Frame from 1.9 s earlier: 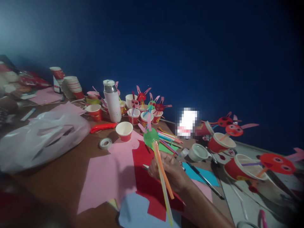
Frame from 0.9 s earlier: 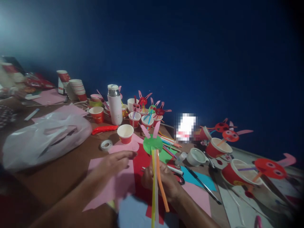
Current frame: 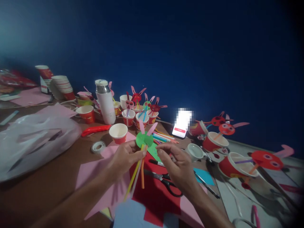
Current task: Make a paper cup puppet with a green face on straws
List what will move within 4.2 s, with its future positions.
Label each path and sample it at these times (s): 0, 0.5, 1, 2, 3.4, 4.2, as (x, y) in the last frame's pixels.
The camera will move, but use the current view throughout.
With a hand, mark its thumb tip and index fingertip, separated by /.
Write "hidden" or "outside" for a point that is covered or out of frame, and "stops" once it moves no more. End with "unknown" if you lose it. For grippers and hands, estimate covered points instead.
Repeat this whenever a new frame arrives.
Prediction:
green paper bunny face on straws: (144, 146) (148, 151) (149, 152) (149, 155) (147, 155) (143, 150)
left hand: (150, 152)/(150, 145) (153, 157)/(154, 152) (153, 161)/(156, 153) (149, 164)/(156, 155) (152, 164)/(155, 157) (149, 155)/(149, 149)
right hand: (160, 150)/(157, 151) (159, 152)/(152, 149) (157, 154)/(152, 152) (156, 156)/(153, 156) (156, 156)/(150, 155) (156, 150)/(153, 150)

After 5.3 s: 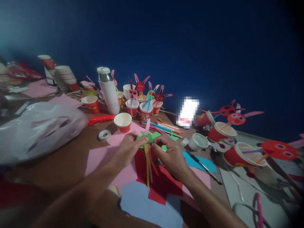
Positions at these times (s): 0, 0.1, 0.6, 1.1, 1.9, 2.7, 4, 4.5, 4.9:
left hand: (149, 138)/(149, 140) (149, 139)/(147, 141) (149, 139)/(148, 141) (149, 139)/(147, 144) (149, 135)/(143, 143) (145, 133)/(145, 140) (152, 137)/(150, 142) (152, 137)/(150, 141) (140, 135)/(145, 138)

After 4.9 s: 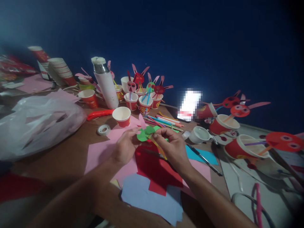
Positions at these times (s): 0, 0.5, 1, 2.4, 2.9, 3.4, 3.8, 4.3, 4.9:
green paper bunny face on straws: (147, 135) (145, 144) (150, 154) (145, 152) (148, 141) (145, 145) (142, 146) (144, 146) (146, 143)
left hand: (139, 129)/(145, 131) (150, 140)/(152, 138) (146, 144)/(148, 146) (144, 139)/(149, 142) (146, 140)/(147, 129) (147, 140)/(149, 142) (146, 137)/(146, 141) (144, 137)/(143, 142) (147, 132)/(144, 141)
right hand: (155, 134)/(154, 138) (151, 140)/(152, 144) (152, 144)/(154, 149) (151, 144)/(153, 150) (156, 139)/(156, 143) (153, 142)/(152, 145) (152, 142)/(151, 144) (150, 142)/(151, 146) (151, 139)/(153, 139)

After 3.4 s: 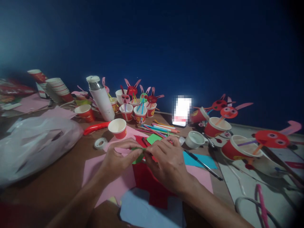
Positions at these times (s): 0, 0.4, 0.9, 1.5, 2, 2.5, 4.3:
green paper bunny face on straws: (140, 156) (137, 157) (139, 157) (141, 154) (143, 156) (145, 155) (141, 140)
left hand: (142, 151)/(144, 153) (140, 148)/(140, 152) (139, 148)/(138, 153) (141, 143)/(139, 152) (143, 146)/(145, 153) (145, 146)/(146, 153) (137, 139)/(140, 144)
right hand: (148, 152)/(147, 156) (146, 152)/(146, 155) (145, 152)/(146, 157) (145, 149)/(147, 149) (149, 149)/(149, 150) (152, 148)/(152, 151) (144, 147)/(145, 149)

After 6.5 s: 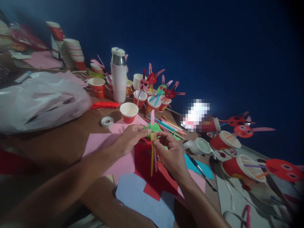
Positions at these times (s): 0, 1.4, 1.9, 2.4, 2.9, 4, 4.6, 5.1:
green paper bunny face on straws: (153, 133) (153, 135) (153, 135) (152, 135) (153, 136) (148, 137) (144, 180) (158, 142)
left hand: (154, 131)/(153, 135) (150, 128)/(152, 131) (156, 136)/(156, 135) (156, 137)/(156, 134) (156, 136)/(156, 134) (152, 139)/(152, 141) unknown
right hand: (155, 140)/(155, 134) (155, 140)/(162, 134) (154, 140)/(161, 134) (153, 141)/(159, 136) (156, 138)/(157, 139) (168, 137)/(163, 139) (158, 192)/(147, 189) (163, 148)/(160, 153)

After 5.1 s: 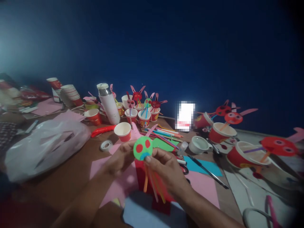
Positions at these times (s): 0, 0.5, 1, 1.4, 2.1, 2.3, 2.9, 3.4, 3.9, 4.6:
green paper bunny face on straws: (144, 154) (148, 145) (147, 146) (146, 146) (147, 146) (148, 146) (147, 147) (146, 147) (145, 147) (151, 144)
left hand: (139, 151)/(144, 151) (147, 147)/(146, 152) (146, 146)/(145, 152) (146, 146)/(144, 152) (148, 147)/(146, 153) (147, 146)/(146, 152) (147, 148)/(148, 149) (146, 148)/(146, 150) (145, 147)/(145, 149) (144, 144)/(145, 147)
right hand: (146, 158)/(147, 164) (149, 149)/(154, 156) (146, 152)/(147, 153) (146, 153)/(150, 156) (148, 150)/(150, 155) (149, 149)/(151, 156) (148, 150)/(151, 156) (147, 152)/(150, 157) (150, 149)/(149, 156) (153, 147)/(156, 154)

